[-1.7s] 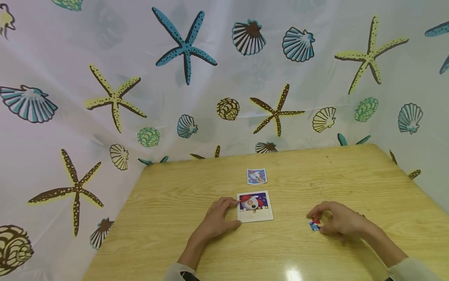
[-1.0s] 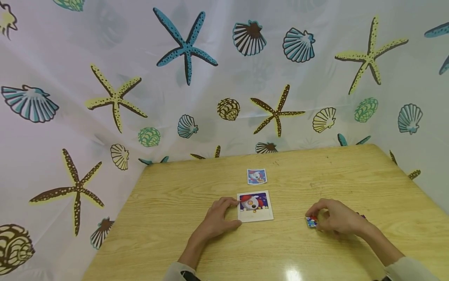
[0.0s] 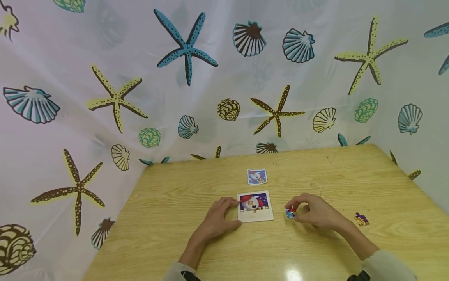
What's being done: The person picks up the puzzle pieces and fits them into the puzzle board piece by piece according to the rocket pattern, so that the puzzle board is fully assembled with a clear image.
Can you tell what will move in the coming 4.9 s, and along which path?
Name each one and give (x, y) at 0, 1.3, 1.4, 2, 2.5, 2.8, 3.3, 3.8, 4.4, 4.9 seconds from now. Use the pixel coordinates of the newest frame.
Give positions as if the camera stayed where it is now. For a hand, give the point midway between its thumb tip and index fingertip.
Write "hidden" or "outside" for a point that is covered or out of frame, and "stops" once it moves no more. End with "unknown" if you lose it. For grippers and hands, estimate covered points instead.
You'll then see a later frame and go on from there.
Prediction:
blue and red puzzle piece: (290, 212) (253, 213) (252, 213) (245, 216) stops
right hand: (272, 206) (239, 205) (238, 205) (233, 208) (232, 208) (232, 208) (233, 206) (244, 201) (262, 199) (278, 202)

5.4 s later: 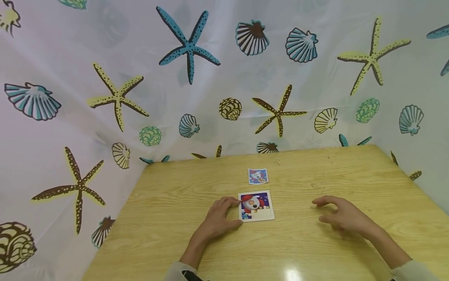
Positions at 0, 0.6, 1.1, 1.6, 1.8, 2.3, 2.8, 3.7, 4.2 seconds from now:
purple and red puzzle piece: (345, 223) (345, 223) (344, 225) (340, 221) (336, 217) (317, 208) (299, 206) (273, 206) (261, 209)
right hand: (295, 202) (310, 207) (319, 214) (315, 214) (312, 211) (295, 202) (279, 200) (256, 200) (244, 203)

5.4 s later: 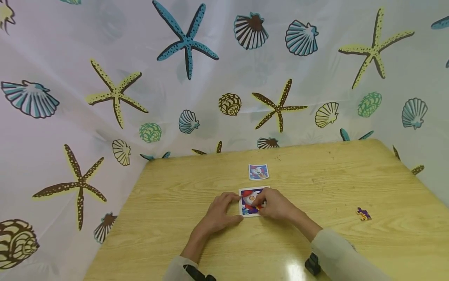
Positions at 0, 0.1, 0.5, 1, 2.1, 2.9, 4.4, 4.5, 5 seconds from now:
purple and yellow puzzle piece: (363, 214) (363, 214) (363, 214) (363, 214) (363, 214) (363, 214) (357, 215) (355, 214) (343, 205)
right hand: (241, 203) (241, 203) (241, 201) (248, 198) (284, 195) (320, 194) (329, 207) (328, 206) (318, 198)

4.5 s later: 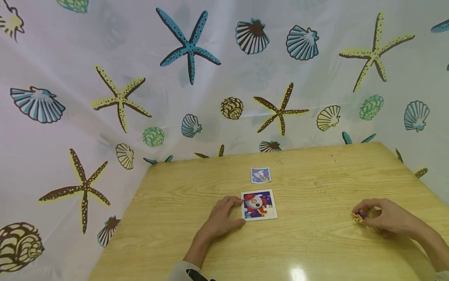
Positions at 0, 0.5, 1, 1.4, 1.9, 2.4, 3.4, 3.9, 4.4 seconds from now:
purple and yellow puzzle piece: (358, 217) (346, 208) (324, 205) (310, 202) (292, 203) (279, 208) (266, 210) stops
right hand: (331, 209) (320, 201) (302, 198) (289, 197) (273, 197) (262, 201) (253, 205) stops

